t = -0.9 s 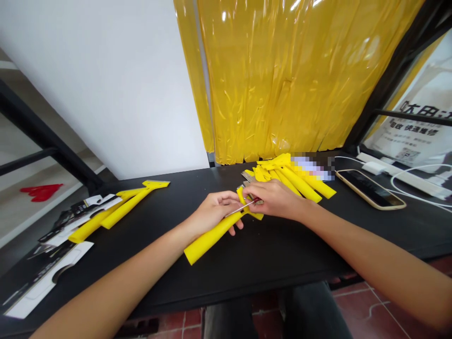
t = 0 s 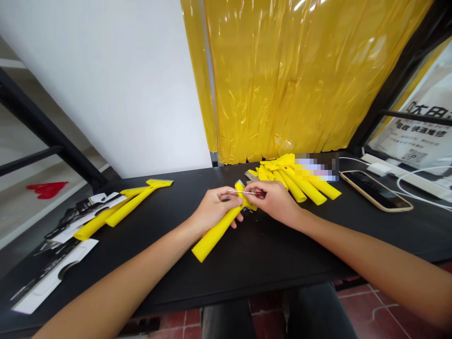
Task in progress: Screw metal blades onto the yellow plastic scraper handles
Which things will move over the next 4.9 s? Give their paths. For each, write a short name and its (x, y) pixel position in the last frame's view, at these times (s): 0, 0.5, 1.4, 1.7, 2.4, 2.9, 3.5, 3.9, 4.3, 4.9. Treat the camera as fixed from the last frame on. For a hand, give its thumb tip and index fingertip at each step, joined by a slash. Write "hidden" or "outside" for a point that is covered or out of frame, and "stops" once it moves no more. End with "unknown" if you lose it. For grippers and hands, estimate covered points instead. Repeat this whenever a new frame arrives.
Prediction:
yellow plastic scraper handle: (222, 225) (224, 229) (214, 211) (220, 213) (213, 199) (216, 201) (214, 204) (215, 205) (213, 204) (224, 190)
small screwdriver: (249, 193) (251, 193) (267, 175) (268, 175) (271, 176) (256, 198) (254, 199) (258, 196) (265, 184) (276, 169)
metal scraper blade: hidden hidden (237, 178) (241, 183) (244, 184) (251, 197) (251, 201) (248, 200) (247, 199) (256, 186)
yellow plastic clamp plate: hidden hidden (235, 182) (239, 187) (239, 185) (245, 197) (245, 202) (248, 197) (266, 176) (268, 174)
left hand: (248, 200)/(244, 199) (251, 201)/(247, 199) (237, 191)/(236, 190) (240, 194)/(239, 191) (233, 194)/(244, 187) (235, 203)/(241, 199) (233, 206)/(236, 206) (233, 206)/(242, 200) (233, 203)/(242, 200) (245, 190)/(249, 190)
right hand: (246, 195)/(245, 196) (246, 195)/(246, 196) (254, 175)/(248, 183) (255, 175)/(249, 183) (256, 174)/(247, 175) (247, 218)/(240, 175) (249, 221)/(239, 180) (252, 214)/(242, 175) (266, 191)/(263, 169) (268, 181)/(262, 173)

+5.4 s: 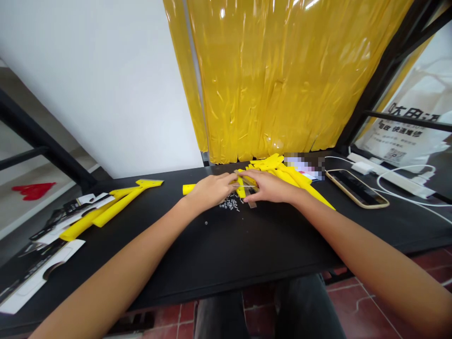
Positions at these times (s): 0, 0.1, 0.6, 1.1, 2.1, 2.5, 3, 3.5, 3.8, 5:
yellow plastic scraper handle: (215, 188) (215, 189) (232, 173) (258, 178) stops
yellow plastic scraper handle: (125, 201) (125, 201) (125, 201) (125, 201) (125, 202) (125, 202) (167, 197) (184, 202) (188, 203) (189, 207)
small screwdriver: (254, 187) (254, 189) (276, 149) (282, 156) (260, 161) (254, 161) (240, 169) (230, 188) (233, 186) (231, 190)
left hand: (233, 189)/(235, 189) (232, 189)/(234, 189) (237, 155)/(239, 157) (257, 161)/(253, 159) unknown
right hand: (245, 201)/(236, 174) (246, 201)/(237, 180) (269, 152)/(267, 156) (279, 157)/(279, 161) (261, 163)/(257, 165) (258, 167)/(252, 166) (247, 175)/(237, 172) (235, 192)/(224, 188) (236, 191)/(225, 188) (233, 193)/(225, 194)

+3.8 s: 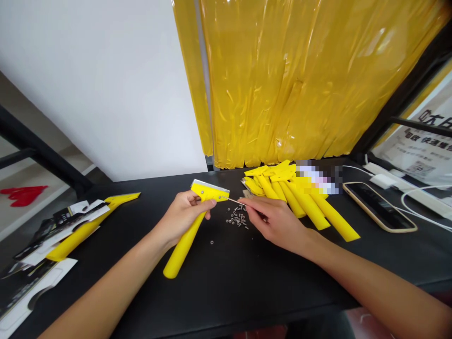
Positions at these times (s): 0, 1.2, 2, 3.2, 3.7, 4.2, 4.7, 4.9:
yellow plastic scraper handle: (193, 227) (193, 229) (186, 232) (194, 235) (196, 236) stops
small screwdriver: (244, 204) (241, 207) (235, 200) (243, 203) stops
metal scraper blade: (212, 186) (213, 190) (208, 187) (217, 197) stops
left hand: (218, 203)/(213, 208) (219, 205)/(214, 211) (216, 201)/(211, 206) (224, 207)/(221, 212) (226, 210)/(222, 215) (227, 210)/(223, 214) stops
right hand: (248, 211)/(235, 206) (243, 211)/(234, 211) (237, 200)/(235, 199) (243, 196)/(238, 184) (242, 204)/(234, 191) (242, 201)/(235, 190) (241, 202)/(234, 185) (240, 200)/(239, 200)

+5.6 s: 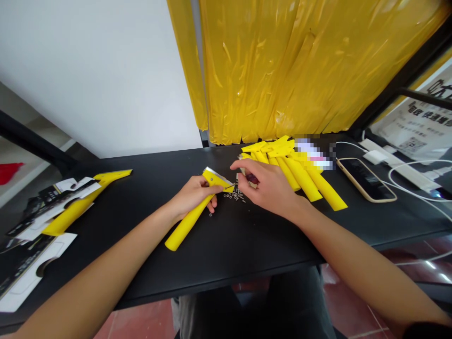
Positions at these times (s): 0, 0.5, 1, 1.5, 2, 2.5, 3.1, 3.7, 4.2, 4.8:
yellow plastic scraper handle: (197, 211) (198, 212) (197, 212) (196, 214) (194, 207) (191, 201) (192, 196) (203, 214) (204, 219) (204, 219)
small screwdriver: (244, 182) (238, 176) (237, 176) (235, 187) (231, 178) (229, 172) (231, 173) (238, 174) (250, 174) (248, 178)
metal scraper blade: (220, 176) (221, 178) (220, 177) (220, 179) (208, 163) (201, 159) (207, 156) (227, 176) (235, 183) (235, 183)
left hand: (226, 189)/(222, 193) (227, 186)/(222, 194) (226, 186)/(222, 193) (226, 187)/(221, 200) (216, 174)/(212, 184) (197, 171)/(206, 170) (206, 171)/(208, 169) (224, 182)/(225, 184) (228, 187)/(234, 188) (230, 186)/(233, 186)
right hand: (242, 177)/(233, 169) (238, 177)/(231, 172) (236, 176)/(230, 169) (236, 188)/(215, 182) (239, 183)/(227, 164) (237, 179)/(229, 161) (237, 175)/(231, 177) (249, 172)/(242, 168) (247, 174)/(242, 162) (250, 171)/(243, 166)

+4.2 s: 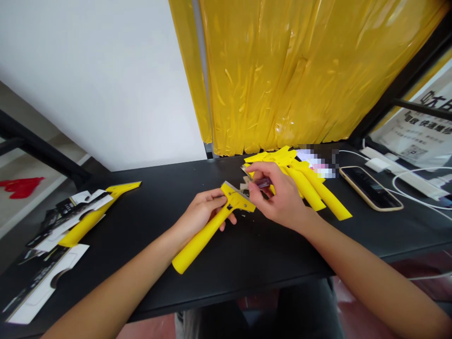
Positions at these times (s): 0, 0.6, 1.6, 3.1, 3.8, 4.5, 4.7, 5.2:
yellow plastic scraper handle: (210, 229) (210, 229) (209, 228) (199, 206) stops
small screwdriver: (254, 186) (252, 189) (251, 189) (248, 191) (230, 187) stops
metal scraper blade: (240, 193) (240, 194) (237, 191) (233, 190) (240, 202) stops
left hand: (233, 197)/(239, 198) (235, 196)/(238, 196) (231, 195)/(231, 195) (222, 203)/(233, 196) (225, 208)/(230, 202) (225, 209)/(227, 209) stops
right hand: (251, 186)/(246, 174) (254, 182)/(247, 177) (253, 182)/(247, 172) (237, 195)/(237, 172) (235, 223)/(230, 183) (237, 224)/(232, 186) stops

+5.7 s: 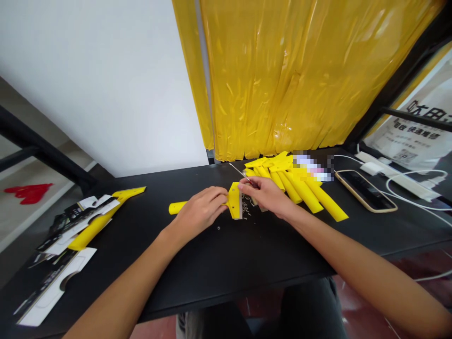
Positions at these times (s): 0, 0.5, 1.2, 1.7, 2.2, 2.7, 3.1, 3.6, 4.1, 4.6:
yellow plastic scraper handle: (206, 204) (208, 211) (203, 218) (203, 217) (203, 215) (201, 216) (201, 214) (201, 214) (200, 216) (200, 210)
small screwdriver: (245, 176) (240, 185) (233, 190) (234, 189) (237, 187) (235, 189) (251, 173) (244, 180) (233, 192) (232, 193)
metal scraper blade: (240, 202) (240, 202) (237, 209) (237, 208) (237, 206) (238, 205) (249, 184) hidden hidden hidden
left hand: (225, 206)/(229, 204) (225, 211)/(234, 186) (236, 226)/(231, 188) (235, 229)/(232, 187) (234, 227)/(232, 185) (233, 227)/(232, 188) (233, 223)/(228, 183) (235, 224)/(229, 183) (227, 207)/(230, 186) (225, 198)/(223, 181)
right hand: (237, 188)/(239, 188) (236, 193)/(243, 199) (234, 198)/(239, 205) (233, 198)/(240, 204) (234, 196)/(240, 202) (234, 195)/(239, 202) (249, 179)/(252, 187) (240, 187)/(241, 193) (230, 203)/(231, 203) (226, 208)/(228, 199)

